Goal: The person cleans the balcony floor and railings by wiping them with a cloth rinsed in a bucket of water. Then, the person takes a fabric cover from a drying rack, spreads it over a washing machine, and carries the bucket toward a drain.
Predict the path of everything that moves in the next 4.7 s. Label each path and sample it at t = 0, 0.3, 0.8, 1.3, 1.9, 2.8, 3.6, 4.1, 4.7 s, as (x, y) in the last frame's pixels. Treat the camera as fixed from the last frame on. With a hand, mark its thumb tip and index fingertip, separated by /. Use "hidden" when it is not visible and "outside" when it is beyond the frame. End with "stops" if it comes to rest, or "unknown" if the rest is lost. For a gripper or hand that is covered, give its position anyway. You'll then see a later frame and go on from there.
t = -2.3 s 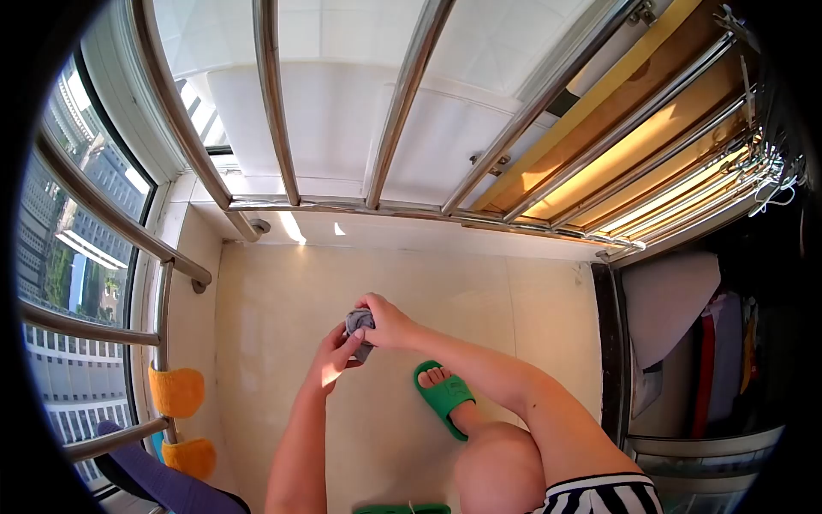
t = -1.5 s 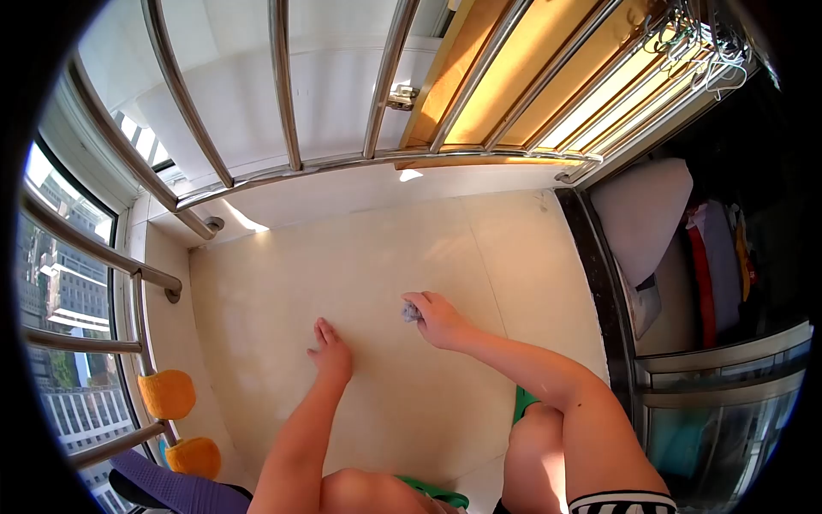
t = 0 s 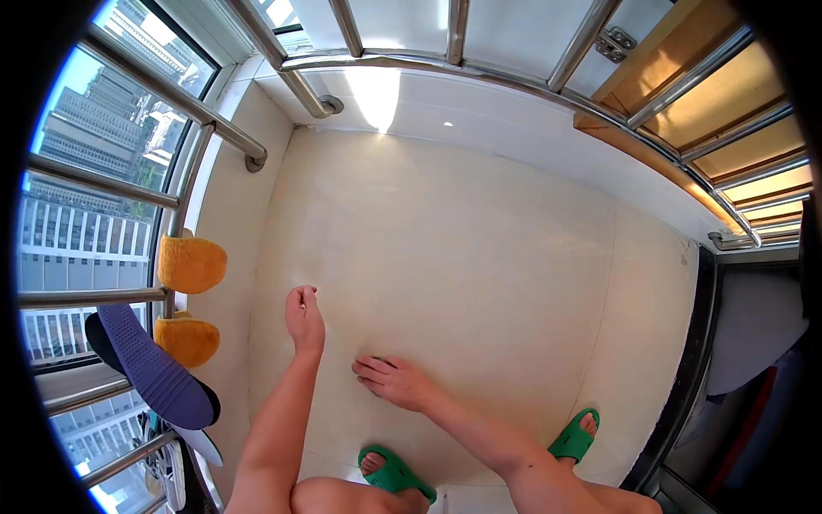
gray cleaning cloth: (365, 366) (576, 252) (418, 215) (292, 288) (323, 200) (514, 204) (672, 236) (649, 218) (622, 273)
left hand: (314, 289)/(317, 289) (324, 337)/(295, 319) (352, 361)/(308, 332) (357, 362)/(308, 333) (362, 361)/(314, 332) (350, 341)/(316, 309) (492, 335)/(481, 300) (501, 344)/(482, 302) (511, 337)/(488, 299)
right hand: (389, 371)/(373, 361) (563, 259)/(564, 239) (456, 220)/(449, 203) (299, 282)/(290, 274) (321, 211)/(310, 198) (544, 228)/(534, 208) (666, 250)/(668, 230) (658, 230)/(657, 216) (639, 276)/(634, 261)

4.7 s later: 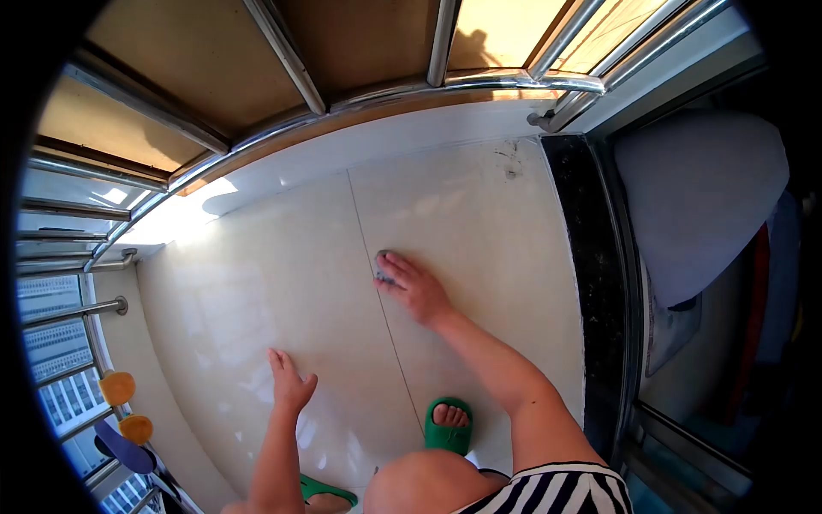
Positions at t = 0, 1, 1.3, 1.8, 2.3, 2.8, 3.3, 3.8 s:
gray cleaning cloth: (384, 267) (464, 326) (524, 218) (531, 228) (513, 232) (438, 247) (422, 305) (427, 302)
right hand: (415, 256)/(398, 244) (479, 315)/(462, 307) (525, 261)/(518, 235) (530, 244)/(530, 213) (513, 243)/(512, 214) (438, 265)/(419, 247) (431, 316)/(410, 305) (431, 309)/(411, 297)

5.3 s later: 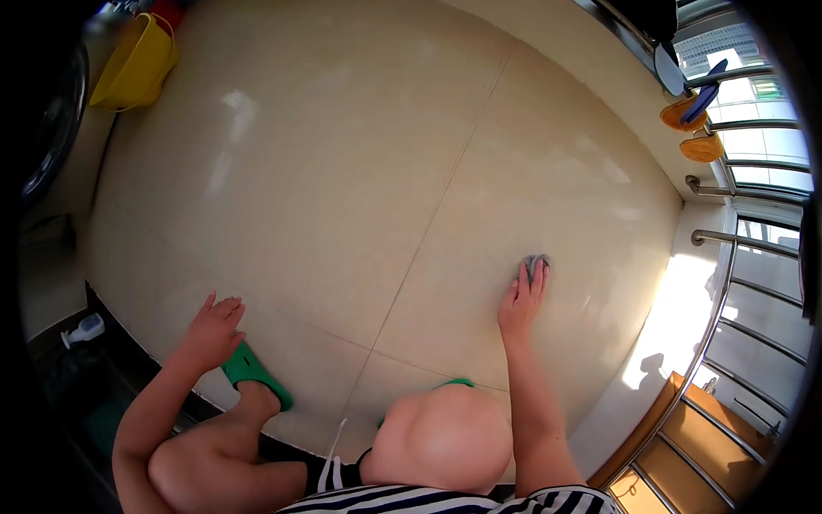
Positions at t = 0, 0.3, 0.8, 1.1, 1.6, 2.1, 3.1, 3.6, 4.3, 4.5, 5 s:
gray cleaning cloth: (536, 266) (346, 341) (418, 184) (277, 200) (154, 266) (157, 247) (109, 120) (104, 172) (106, 207) (121, 180) (151, 173)
yellow plastic bucket: (134, 67) (134, 67) (134, 67) (134, 67) (134, 67) (134, 67) (128, 79) (117, 120) (118, 170) stops
left hand: (241, 333)/(243, 303) (213, 368)/(208, 339) (174, 322)/(169, 301) (156, 312)/(131, 295) (177, 324)/(153, 318) (177, 315)/(153, 314) (108, 253)/(108, 244) (89, 180)/(95, 182) (94, 210)/(96, 199) (91, 204)/(85, 189) (135, 163)/(151, 167)
right hand: (501, 282)/(504, 261) (364, 360)/(342, 355) (403, 218)/(405, 181) (275, 230)/(268, 198) (164, 278)/(155, 279) (162, 261)/(158, 258) (114, 119)/(110, 114) (109, 169)/(105, 161) (106, 207)/(109, 196) (121, 179)/(126, 175) (145, 172)/(153, 164)

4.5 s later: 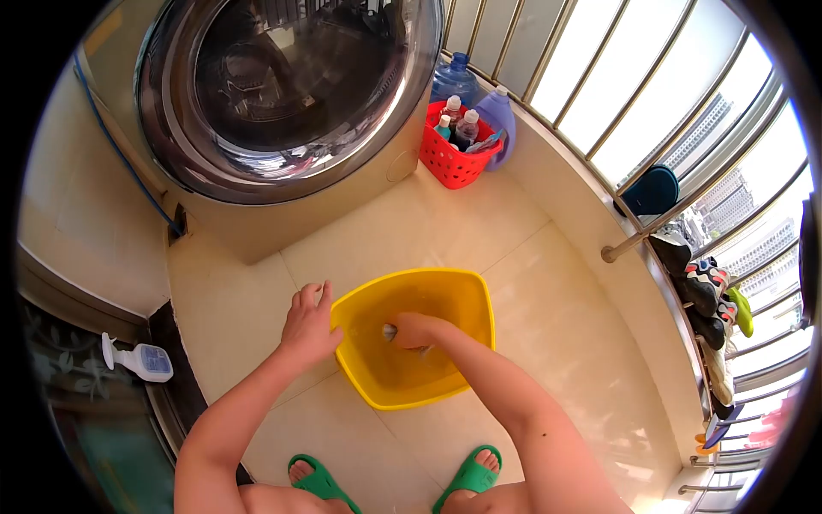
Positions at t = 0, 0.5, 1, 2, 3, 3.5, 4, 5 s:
gray cleaning cloth: (389, 333) (394, 329) (392, 303) hidden hidden (391, 335) (388, 322) (401, 322)
left hand: (337, 326)/(325, 286) (384, 304)/(384, 313) (389, 306)/(401, 305) (386, 289)/(404, 294) (386, 310)/(395, 317) (376, 310)/(387, 309) (386, 317)/(398, 318) (415, 304)/(413, 307)
right hand: (398, 338)/(395, 331) (397, 330)/(397, 319) (393, 297)/(400, 301) (382, 299)/(385, 304) (380, 325)/(387, 327) (414, 335)/(410, 315) (369, 336)/(382, 339) (418, 303)/(404, 304)

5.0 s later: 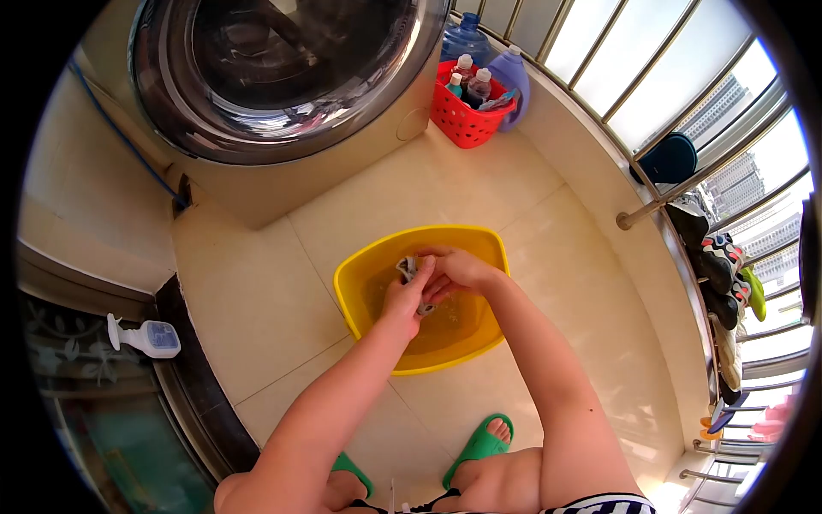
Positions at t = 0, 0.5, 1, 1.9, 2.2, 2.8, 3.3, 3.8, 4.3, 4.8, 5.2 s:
gray cleaning cloth: (414, 280) (415, 278) (407, 285) (401, 294) (406, 291) (407, 292) (429, 294) (428, 286) (431, 288) (434, 290) (437, 291)
left hand: (428, 261)/(426, 265) (395, 249)/(401, 249) (412, 273)/(420, 269) (387, 276)/(399, 282) (383, 276)/(399, 281) (384, 273)/(406, 274) (404, 270)/(428, 259) (407, 274)/(427, 265) (419, 278)/(436, 276) (426, 276)/(438, 278) (410, 264)/(430, 260)
right hand: (431, 259)/(417, 261) (434, 251)/(426, 272) (419, 262)/(431, 266) (426, 302)/(430, 298) (422, 296)/(424, 294) (411, 285)/(414, 281) (429, 255)/(425, 256) (429, 255)/(419, 245) (427, 249)/(421, 272) (423, 251)/(426, 280) (445, 244)/(439, 245)

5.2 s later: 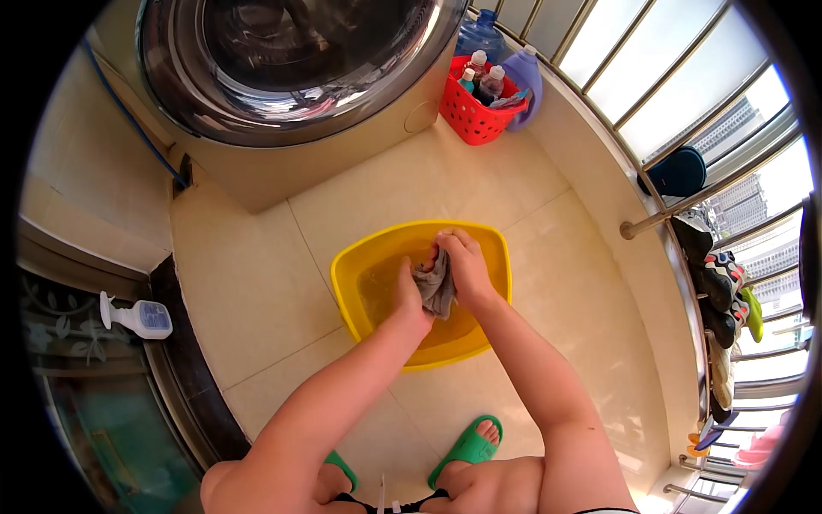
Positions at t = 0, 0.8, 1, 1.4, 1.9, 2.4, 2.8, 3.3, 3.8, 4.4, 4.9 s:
gray cleaning cloth: (435, 284) (434, 251) (426, 251) (438, 238) (422, 225) (459, 201) (541, 221) (610, 218) (637, 160) (633, 182) (638, 184)
yellow plastic bucket: (421, 293) (421, 293) (421, 293) (421, 293) (421, 293) (421, 293) (426, 270) (398, 257) (368, 246) (373, 257) (390, 253)
left hand: (409, 255)/(430, 252) (409, 209)/(432, 220) (399, 220)/(425, 220) (409, 203)/(433, 206) (401, 191)/(434, 196) (441, 169)/(475, 178) (443, 215)/(445, 191) (390, 189)/(392, 183) (335, 185)/(331, 182) (334, 194)/(337, 186) (350, 190)/(346, 190)
right hand: (447, 236)/(440, 236) (444, 225)/(424, 221) (419, 224)/(405, 232) (438, 201)/(426, 205) (460, 200)/(446, 200) (468, 190)/(462, 179) (567, 223)/(553, 211) (616, 211)/(610, 209) (638, 163)/(646, 155) (642, 179)/(646, 178) (645, 184)/(648, 181)

